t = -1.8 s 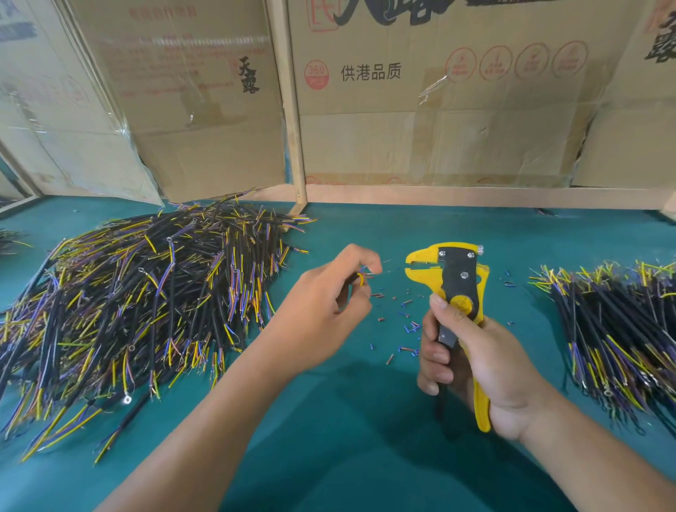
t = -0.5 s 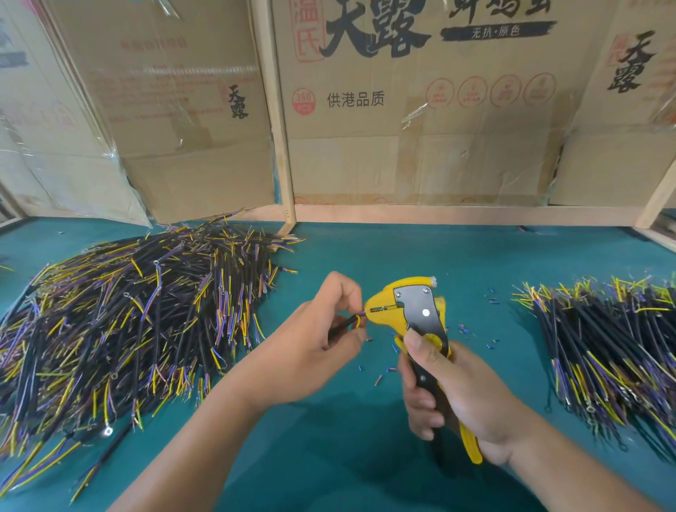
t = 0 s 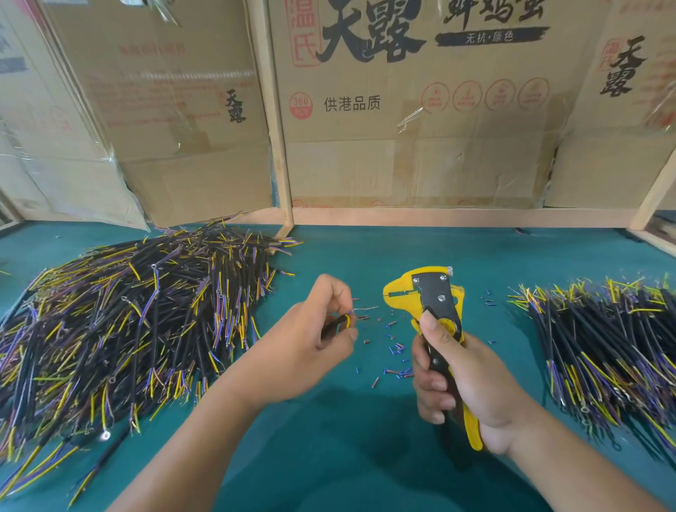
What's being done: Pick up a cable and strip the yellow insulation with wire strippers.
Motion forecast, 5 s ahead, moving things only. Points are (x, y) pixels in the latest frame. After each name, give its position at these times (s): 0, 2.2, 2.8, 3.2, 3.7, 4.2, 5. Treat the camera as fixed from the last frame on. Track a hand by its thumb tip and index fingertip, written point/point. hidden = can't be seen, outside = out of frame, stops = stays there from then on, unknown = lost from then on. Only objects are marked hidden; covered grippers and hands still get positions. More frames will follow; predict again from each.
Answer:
yellow and black wire stripper: (443, 329) (429, 336) stops
left hand: (356, 330)/(348, 313) (406, 256)/(408, 236) (231, 301)/(225, 299) (227, 291)/(221, 293) (237, 303)/(232, 312) (274, 326)/(254, 347) (283, 320)/(275, 292)
right hand: (419, 319)/(424, 368) (408, 321)/(404, 344) (408, 319)/(401, 344) (409, 319)/(400, 343) (407, 323)/(398, 348) stops

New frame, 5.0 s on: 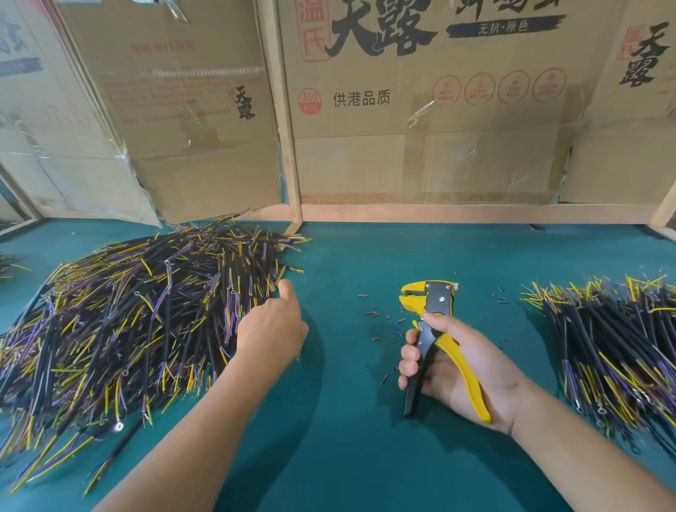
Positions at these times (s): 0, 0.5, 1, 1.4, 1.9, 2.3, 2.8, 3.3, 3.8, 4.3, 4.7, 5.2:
yellow and black wire stripper: (436, 331) (436, 333) (436, 333) (436, 333) (435, 332) (437, 332) (436, 333) (436, 333) (436, 333) (435, 333) (435, 333) (423, 337)
black cable with colored wires: hidden (343, 278) (351, 309) (364, 325) (339, 373) (336, 351) (350, 335) (354, 333) (352, 347) (349, 338) (345, 315) (348, 307)
left hand: (292, 315)/(284, 288) (335, 289)/(353, 274) (369, 297)/(360, 303) (367, 294)/(352, 320) (329, 371)/(346, 365) (334, 348)/(330, 347) (368, 302)/(377, 314) (371, 296)/(381, 300) (375, 311)/(381, 299) (373, 312)/(375, 311) (363, 305)/(369, 316) (358, 304)/(367, 305)
right hand: (414, 321)/(406, 345) (417, 316)/(409, 342) (416, 318)/(408, 342) (415, 317)/(408, 343) (415, 319)/(406, 345) (416, 321)/(406, 346) (415, 316)/(407, 342) (416, 317)/(406, 344) (415, 318)/(406, 343) (415, 319)/(405, 341) (415, 318)/(406, 342) (399, 350)/(387, 367)

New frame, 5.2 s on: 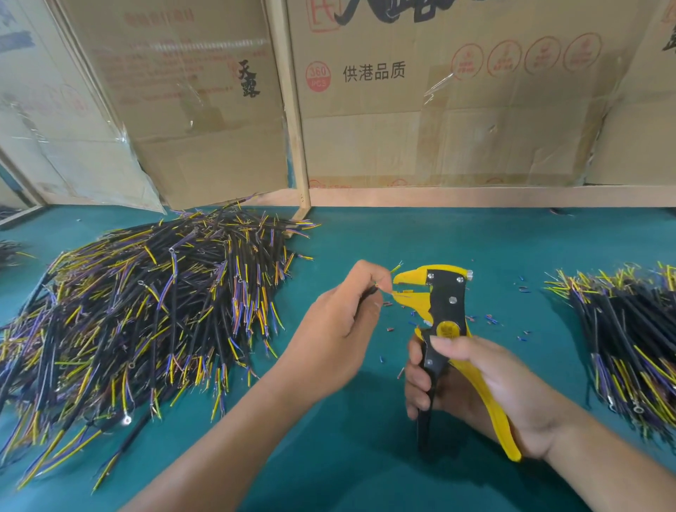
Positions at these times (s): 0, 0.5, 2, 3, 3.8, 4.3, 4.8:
yellow and black wire stripper: (448, 331) (446, 335) (450, 338) (465, 324) (453, 331) stops
black cable with colored wires: (364, 298) (366, 299) (367, 306) (373, 303) (344, 294) (340, 295) (333, 300)
left hand: (375, 295)/(386, 296) (374, 296)/(382, 291) (382, 288)/(384, 295) (386, 289)/(387, 296) (370, 274)/(362, 279) (350, 275)/(357, 303) (342, 262)/(343, 260)
right hand: (421, 345)/(407, 362) (419, 348)/(408, 366) (419, 347)/(409, 373) (434, 322)/(447, 368) (424, 336)/(420, 361) (421, 342)/(419, 364) (420, 342)/(417, 364)

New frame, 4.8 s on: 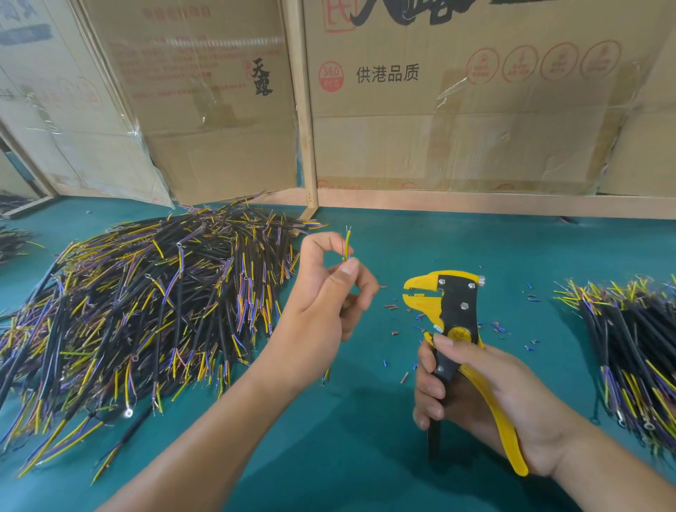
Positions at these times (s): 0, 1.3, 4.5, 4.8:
yellow and black wire stripper: (458, 339) (451, 363) (478, 324) (473, 326)
black cable with colored wires: (340, 301) (345, 315) hidden hidden
left hand: (350, 262)/(351, 260) (369, 307)/(358, 305) (382, 253)/(385, 250) (268, 274)/(265, 278)
right hand: (426, 347)/(422, 369) (425, 377)/(405, 396) (451, 311)/(435, 331) (448, 312)/(430, 330)

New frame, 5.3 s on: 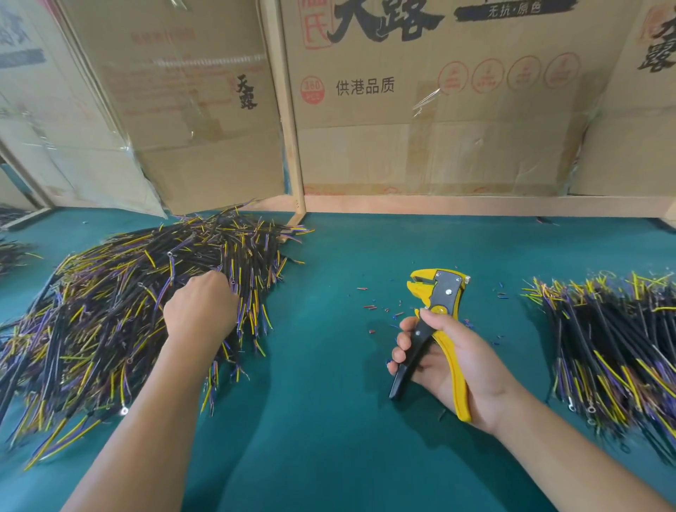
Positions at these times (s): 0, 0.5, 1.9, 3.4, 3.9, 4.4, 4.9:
black cable with colored wires: hidden hidden (245, 231) (307, 337) (316, 309) (333, 321) (337, 321)
left hand: (223, 296)/(215, 310) (263, 311)/(249, 328) (224, 209)/(249, 245) (310, 339)/(325, 324) (330, 309)/(326, 302) (358, 289)/(340, 300) (359, 282)/(366, 276)

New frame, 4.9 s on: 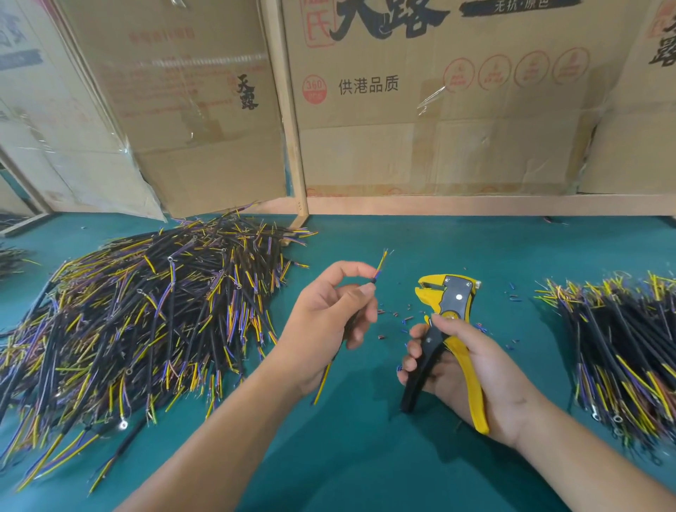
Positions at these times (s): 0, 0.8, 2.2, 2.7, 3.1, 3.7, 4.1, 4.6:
yellow and black wire stripper: (450, 329) (450, 330) (450, 329) (447, 330) (433, 337) (431, 342) stops
black cable with colored wires: (348, 327) (352, 323) (350, 309) (352, 307) (348, 307) (341, 308) (344, 304) (356, 306)
left hand: (370, 287)/(377, 280) (375, 292)/(387, 279) (367, 292)/(378, 290) (373, 282)/(377, 296) (372, 290)/(374, 299) (368, 296)/(367, 303) (367, 288)/(367, 298) (371, 294)/(370, 310)
right hand: (424, 317)/(406, 339) (423, 317)/(405, 338) (422, 319)/(404, 339) (421, 320)/(403, 341) (406, 343)/(389, 360) (403, 354)/(390, 372) stops

